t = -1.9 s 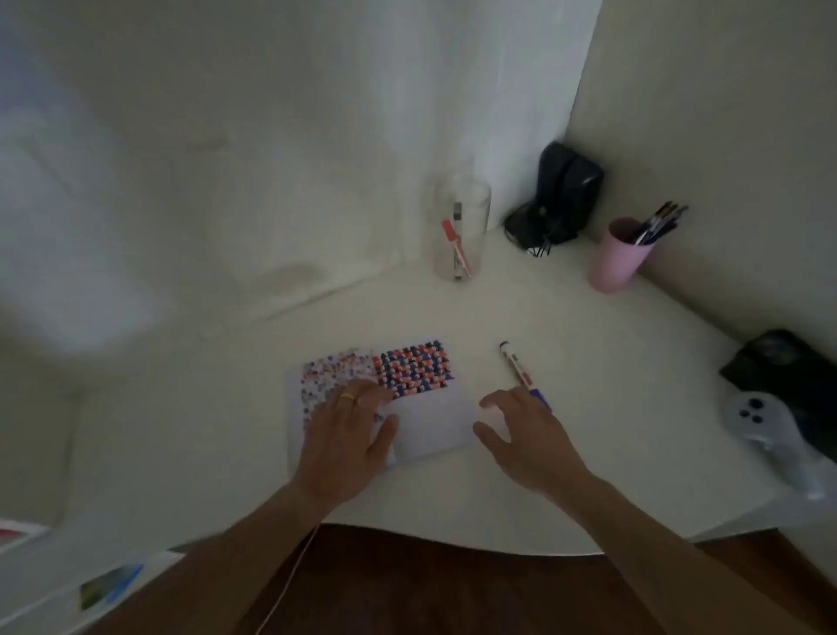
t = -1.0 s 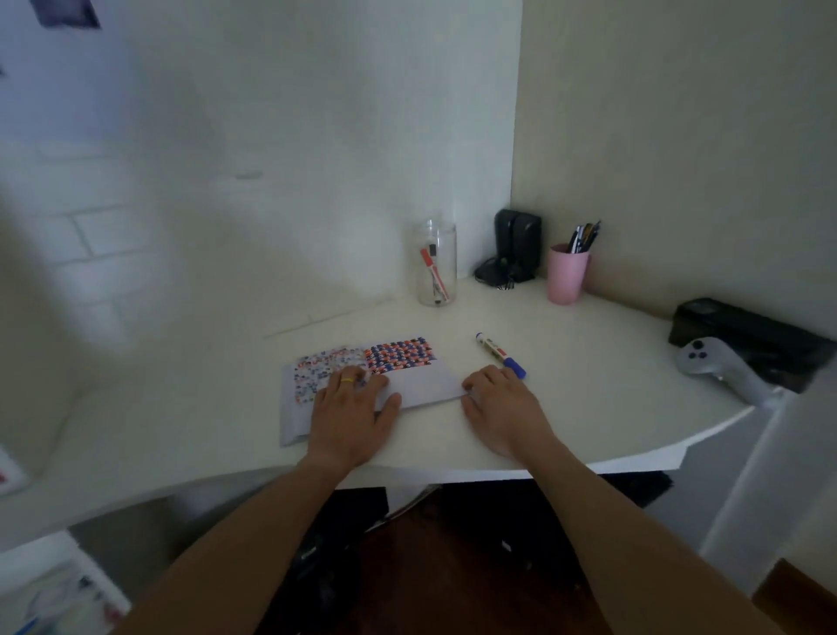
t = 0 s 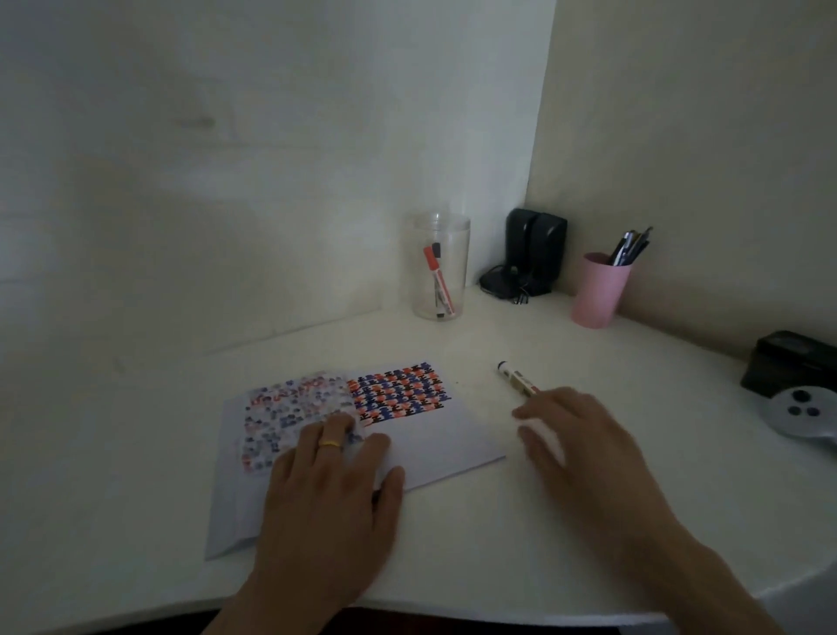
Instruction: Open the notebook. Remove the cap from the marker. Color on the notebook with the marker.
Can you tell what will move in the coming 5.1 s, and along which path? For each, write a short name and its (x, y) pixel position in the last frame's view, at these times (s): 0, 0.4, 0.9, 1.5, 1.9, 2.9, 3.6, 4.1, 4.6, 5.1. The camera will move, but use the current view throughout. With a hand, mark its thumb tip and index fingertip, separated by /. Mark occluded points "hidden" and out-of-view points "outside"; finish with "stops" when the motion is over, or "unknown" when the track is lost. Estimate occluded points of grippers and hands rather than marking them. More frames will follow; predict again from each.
white marker with blue end: (522, 382) (520, 384) (445, 334) (468, 344) (465, 332) (507, 319) (505, 371) stops
blue marker cap: (551, 411) (544, 407) (448, 373) (421, 366) (413, 357) (406, 365) (406, 389) stops
left hand: (390, 473)/(377, 453) (392, 477)/(379, 454) (405, 409)/(375, 411) (423, 383)/(413, 362) (418, 362)/(414, 355) (410, 363)/(410, 358) (410, 384)/(414, 379) stops
right hand: (528, 431)/(516, 418) (544, 408)/(529, 392) (440, 353)/(428, 347) (443, 353)/(441, 350) (436, 335)/(424, 345) (478, 310)/(465, 328) (465, 383)/(463, 384) stops

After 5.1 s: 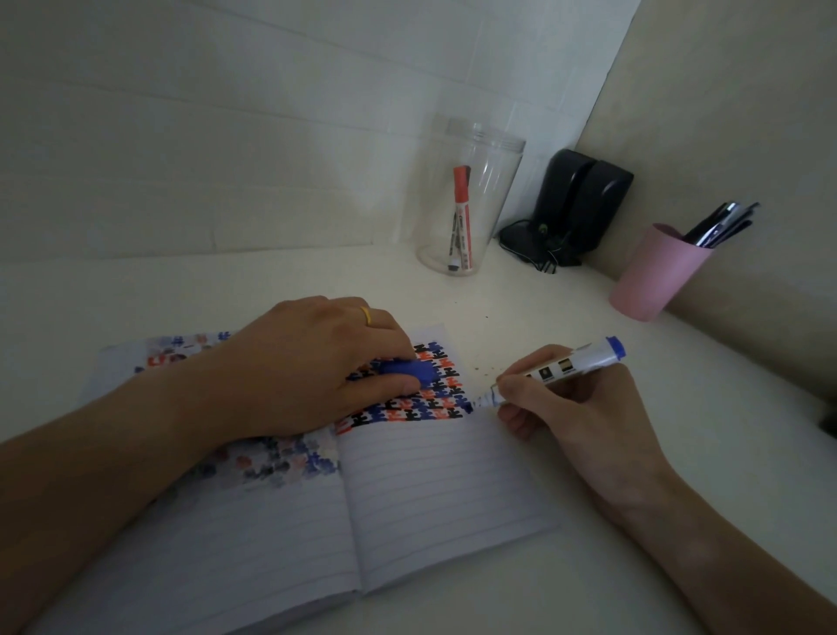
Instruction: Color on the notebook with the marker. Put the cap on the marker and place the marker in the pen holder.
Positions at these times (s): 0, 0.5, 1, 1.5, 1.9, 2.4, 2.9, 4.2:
white marker with blue end: (549, 373) (549, 375) (573, 356) (552, 303) (495, 310) (480, 319) (479, 324) (461, 335)
blue marker cap: (408, 372) (407, 373) (407, 370) (402, 352) (382, 310) (388, 308) (403, 319) (478, 274)
left hand: (427, 375)/(424, 362) (424, 379)/(425, 364) (425, 375)/(421, 360) (420, 361)/(423, 340) (392, 327)/(396, 297) (402, 325)/(409, 293) (419, 317)/(424, 315) (375, 322)/(375, 343)
right hand: (502, 383)/(502, 389) (498, 391)/(501, 395) (527, 360)/(521, 368) (514, 292)/(506, 305) (519, 313)/(497, 303) (496, 319)/(473, 311) (514, 310)/(471, 317) (464, 324)/(480, 261)

